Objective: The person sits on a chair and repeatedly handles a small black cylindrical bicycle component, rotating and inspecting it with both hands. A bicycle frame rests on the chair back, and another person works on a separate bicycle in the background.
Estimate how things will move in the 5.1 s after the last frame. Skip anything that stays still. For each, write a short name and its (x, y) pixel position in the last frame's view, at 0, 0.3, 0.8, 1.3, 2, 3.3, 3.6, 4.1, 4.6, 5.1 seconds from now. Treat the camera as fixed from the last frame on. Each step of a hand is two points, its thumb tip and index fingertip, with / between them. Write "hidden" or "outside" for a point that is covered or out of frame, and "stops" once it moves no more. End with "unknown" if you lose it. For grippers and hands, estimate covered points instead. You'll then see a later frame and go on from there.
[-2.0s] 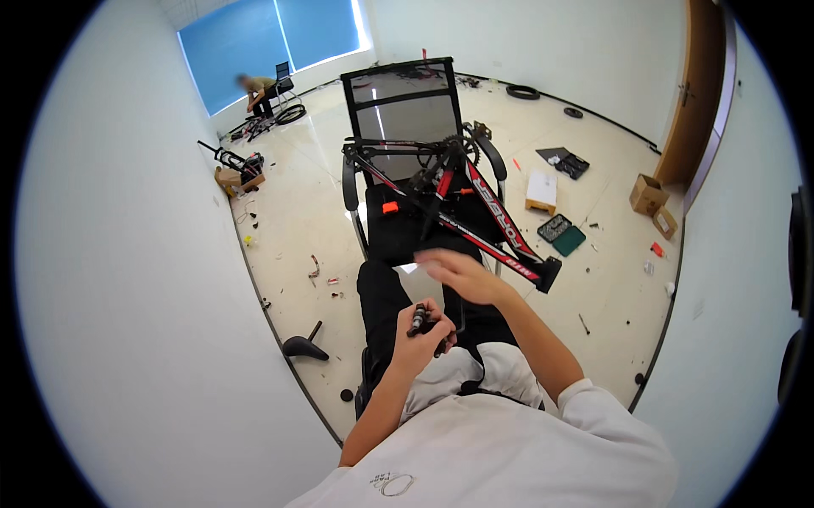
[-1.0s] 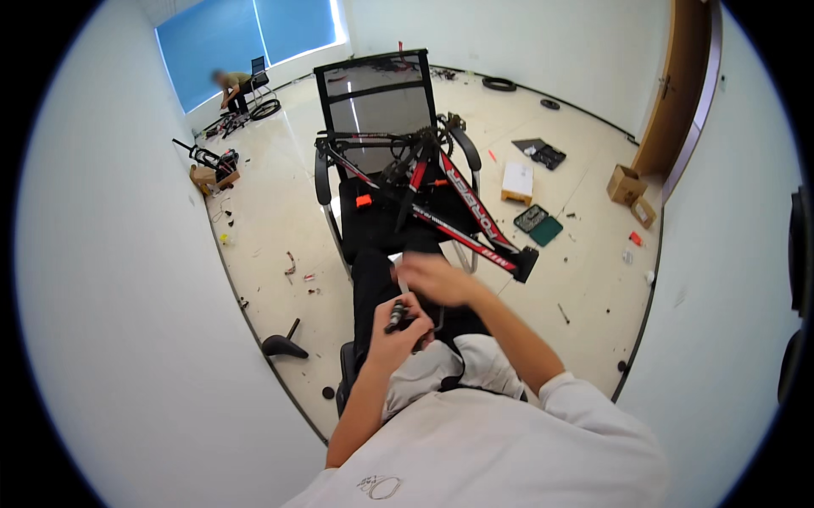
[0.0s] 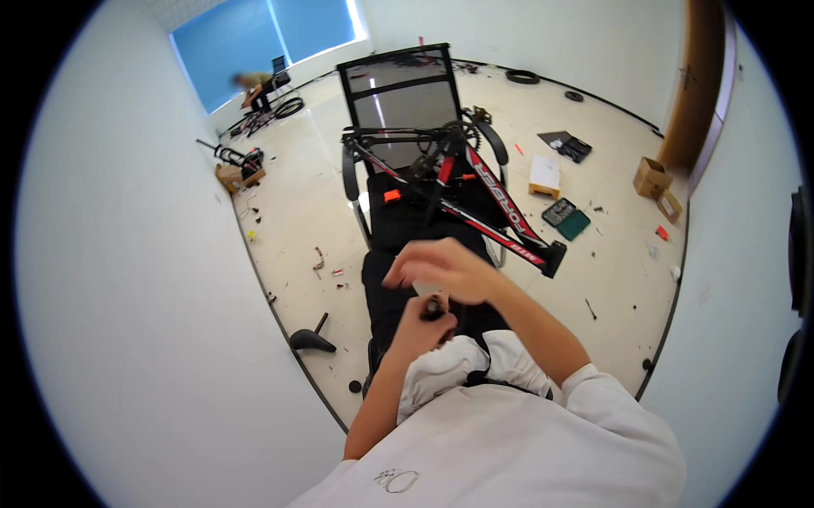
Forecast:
black cylindrical bicycle component: (432, 310) (402, 306) (397, 309) (425, 315) (372, 308) (435, 313) (407, 305) (389, 303) (426, 316) (395, 307)
L-shaped hex key: (450, 329) (449, 337) (422, 339) (414, 345) (417, 302) (457, 279) (453, 298) (445, 338) (459, 288) (444, 316)
left hand: (450, 316)/(443, 313) (421, 299)/(415, 304) (404, 287)/(398, 297) (427, 294)/(427, 307) (392, 283)/(383, 300) (452, 302)/(446, 307) (421, 291)/(418, 300) (409, 283)/(404, 300) (452, 314)/(439, 318) (420, 297)/(406, 304)
right hand: (408, 282)/(398, 286) (414, 343)/(411, 362) (386, 403)/(381, 392) (416, 350)/(420, 338) (426, 308)/(443, 320) (427, 265)/(417, 272) (437, 364)/(414, 296) (448, 356)/(444, 343) (458, 311)/(435, 286) (442, 322)/(439, 269)

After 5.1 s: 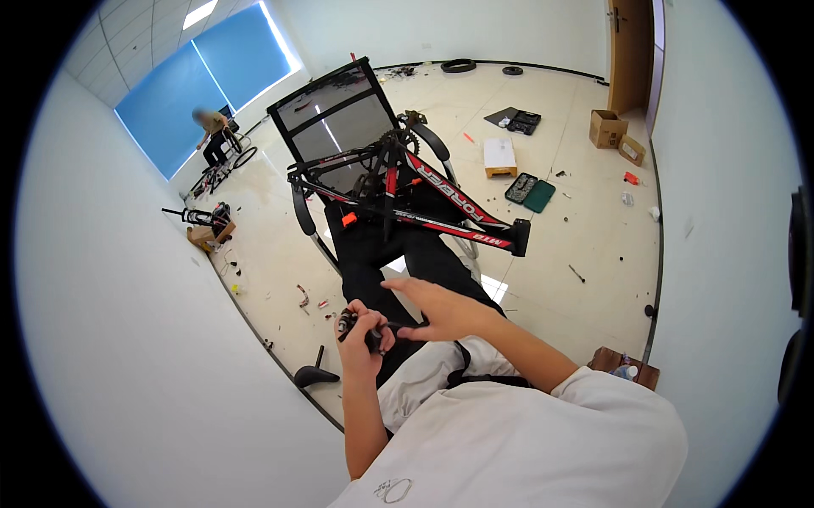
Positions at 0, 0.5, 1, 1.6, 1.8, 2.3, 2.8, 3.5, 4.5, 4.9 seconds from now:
black cylindrical bicycle component: (357, 329) (379, 322) (380, 325) (383, 324) (356, 320) (365, 326) (372, 323) (372, 325) (364, 330) (362, 320)
L-shaped hex key: (406, 326) (429, 351) (415, 338) (400, 323) (396, 320) (415, 348) hidden hidden (399, 324) (401, 321)
left hand: (378, 314)/(367, 324) (402, 311)/(398, 319) (397, 312)/(389, 321) (408, 313)/(398, 322) (384, 309)/(375, 317) (389, 309)/(379, 321) (399, 314)/(388, 324) (398, 313)/(387, 324) (373, 306)/(367, 322) (380, 305)/(375, 318)
right hand: (406, 333)/(388, 284) (414, 367)/(380, 301) (413, 322)/(412, 318) (421, 317)/(415, 327) (422, 371)/(406, 391) (425, 360)/(417, 382) (412, 309)/(407, 327) (407, 311)/(408, 336) (403, 313)/(417, 337) (398, 307)/(417, 336)

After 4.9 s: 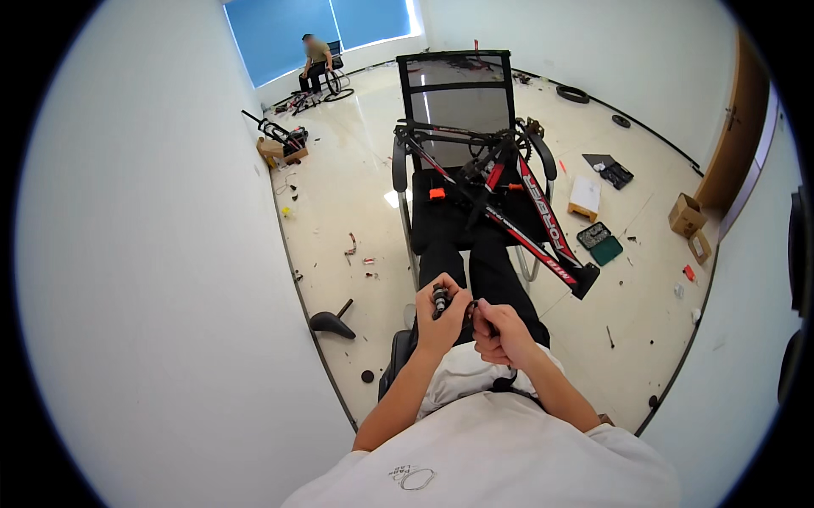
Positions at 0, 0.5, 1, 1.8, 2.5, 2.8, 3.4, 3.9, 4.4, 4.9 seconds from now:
black cylindrical bicycle component: (440, 301) (455, 320) (442, 311) (438, 304) (459, 306) (423, 297) (481, 328) (433, 306) (461, 309) (450, 307)
L-shaped hex key: (481, 317) (502, 338) (470, 294) (478, 315) (465, 308) (459, 305) (519, 316) (473, 320) (495, 356) (489, 309)
left hand: (464, 294)/(454, 304) (486, 321)/(471, 324) (465, 295)/(456, 307) (462, 294)/(452, 304) (481, 309)/(475, 312) (444, 284)/(438, 294) (499, 335)/(486, 336) (458, 297)/(448, 304) (481, 316)/(470, 319) (477, 301)/(460, 302)
right hand: (485, 303)/(488, 337) (530, 279)/(521, 288) (498, 302)/(489, 333) (469, 369)/(458, 365) (496, 354)/(467, 327) (477, 361)/(463, 347) (498, 314)/(488, 290) (473, 344)/(474, 287) (487, 359)/(482, 283) (486, 314)/(486, 313)

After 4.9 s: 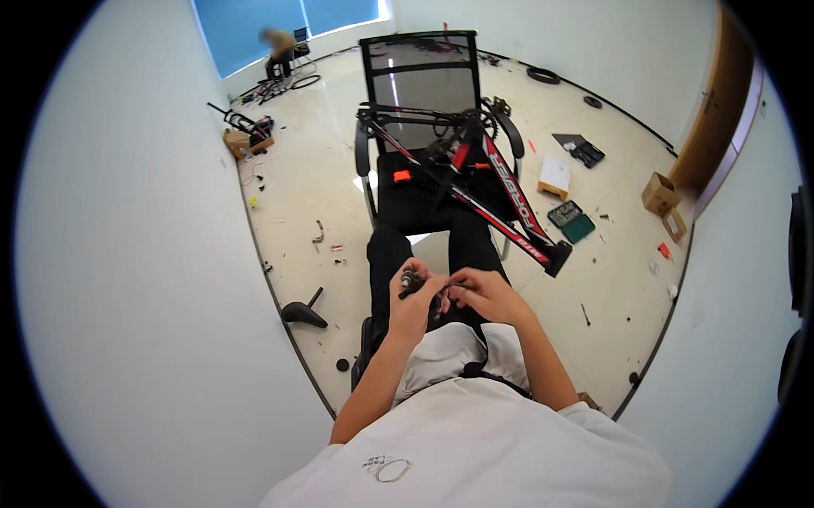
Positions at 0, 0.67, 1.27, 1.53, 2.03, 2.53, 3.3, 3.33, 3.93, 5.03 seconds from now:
black cylindrical bicycle component: (413, 286) (452, 302) (452, 291) (422, 278) (396, 272) (468, 298) (430, 287) (427, 286) (449, 325) (433, 293)
L-shaped hex key: (455, 286) (491, 340) (467, 311) (453, 294) (446, 280) (451, 296) (461, 328) (457, 325) hidden (470, 295)
left hand: (441, 278)/(424, 280) (478, 302)/(469, 299) (473, 292)/(464, 291) (441, 277)/(433, 280) (417, 266)/(408, 270) (485, 310)/(475, 307) (450, 279)/(443, 287) (449, 278)/(442, 286) (456, 296)/(457, 302) (449, 282)/(441, 291)
right hand: (453, 291)/(453, 290) (467, 285)/(456, 276) (480, 265)/(465, 283) (521, 271)/(447, 319) (456, 284)/(445, 309) (486, 259)/(469, 264) (462, 363)/(444, 360) (461, 362)/(446, 359) (435, 313)/(437, 311) (479, 270)/(475, 291)

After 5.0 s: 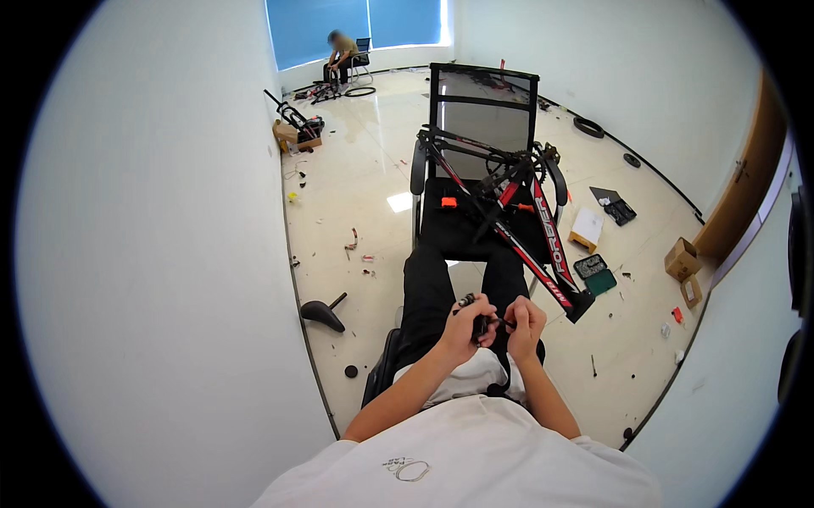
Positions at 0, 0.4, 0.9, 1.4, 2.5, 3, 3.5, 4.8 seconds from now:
black cylindrical bicycle component: (473, 315) (483, 323) (468, 312) (468, 317) (492, 349) (478, 324) (473, 317) (472, 306)
L-shaped hex key: (505, 323) (509, 311) (497, 292) (500, 296) (518, 347) (498, 311) (502, 297) (512, 281)
left hand: (490, 307)/(481, 314) (499, 327)/(489, 331) (490, 313)/(479, 317) (488, 319)/(478, 320) (503, 334)/(500, 336) (497, 326)/(491, 325) (495, 317)/(485, 320) (492, 314)/(483, 301)
right hand: (518, 302)/(510, 320) (508, 250)/(499, 261) (488, 273)/(477, 268) (482, 273)/(497, 234) (473, 310)/(470, 235) (473, 270)/(486, 205) (479, 276)/(480, 239) (504, 300)/(479, 299)

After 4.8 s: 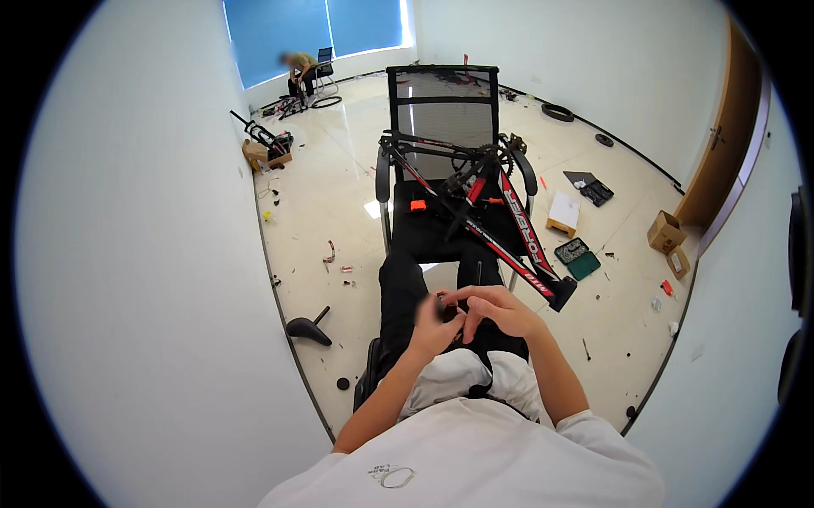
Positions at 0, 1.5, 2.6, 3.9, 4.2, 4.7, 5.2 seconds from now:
black cylindrical bicycle component: (444, 309) (464, 326) (461, 320) (405, 294) (399, 292) (417, 297) (409, 305)
L-shaped hex key: (478, 281) (496, 308) (487, 319) (451, 325) (436, 307) (455, 315) (446, 323)
left hand: (465, 314)/(455, 303) (488, 335)/(474, 327) (483, 324)/(470, 321) (426, 286)/(414, 290) (413, 283)/(401, 283) (434, 291)/(422, 293) (408, 280)/(412, 294)
right hand: (471, 300)/(447, 302) (470, 259)/(449, 245) (459, 280)/(445, 271) (463, 305)/(417, 345) (445, 301)/(433, 321) (458, 309)/(450, 323) (449, 317)/(439, 333)

